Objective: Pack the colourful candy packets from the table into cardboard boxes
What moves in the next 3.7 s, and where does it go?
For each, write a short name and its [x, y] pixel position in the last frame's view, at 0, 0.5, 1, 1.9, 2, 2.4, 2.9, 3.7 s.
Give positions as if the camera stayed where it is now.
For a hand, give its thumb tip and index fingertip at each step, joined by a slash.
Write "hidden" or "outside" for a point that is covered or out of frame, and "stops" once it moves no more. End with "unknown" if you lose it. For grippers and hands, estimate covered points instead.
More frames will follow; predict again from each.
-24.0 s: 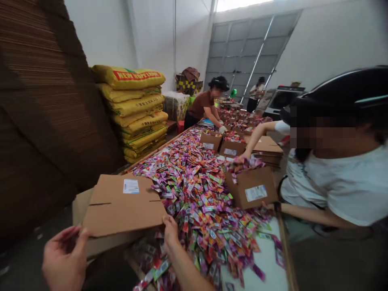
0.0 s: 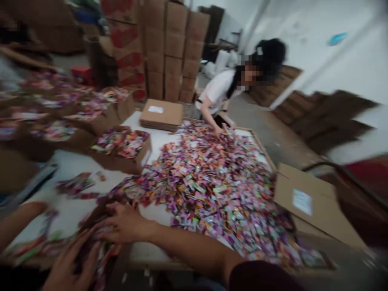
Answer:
brown cardboard box with white label: [103, 247] hidden hidden [174, 241] stops
brown cardboard box with white label: [306, 202] [334, 201] [380, 204] outside outside [359, 248] [333, 245] [309, 239]
bunch of colourful candy packets: [97, 247] hidden hidden [157, 236] stops
right hand: [101, 238]/[97, 227] [339, 225]/[351, 237] [347, 231]/[339, 234] [300, 208]/[292, 194] [301, 214]/[292, 198] [286, 231]/[276, 214] [284, 244]/[287, 248] [267, 234]/[266, 222]

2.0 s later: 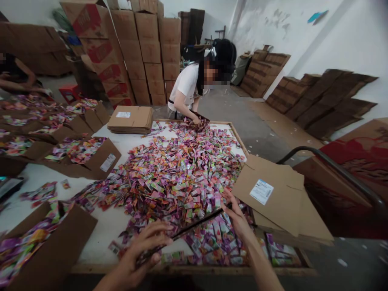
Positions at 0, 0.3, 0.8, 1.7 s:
left hand: [156, 251]/[168, 236] [164, 275]/[174, 237] [162, 235]/[161, 225] [169, 268]/[185, 234]
right hand: [223, 205]/[226, 190] [206, 226]/[212, 208] [209, 240]/[209, 244] [200, 231]/[207, 218]

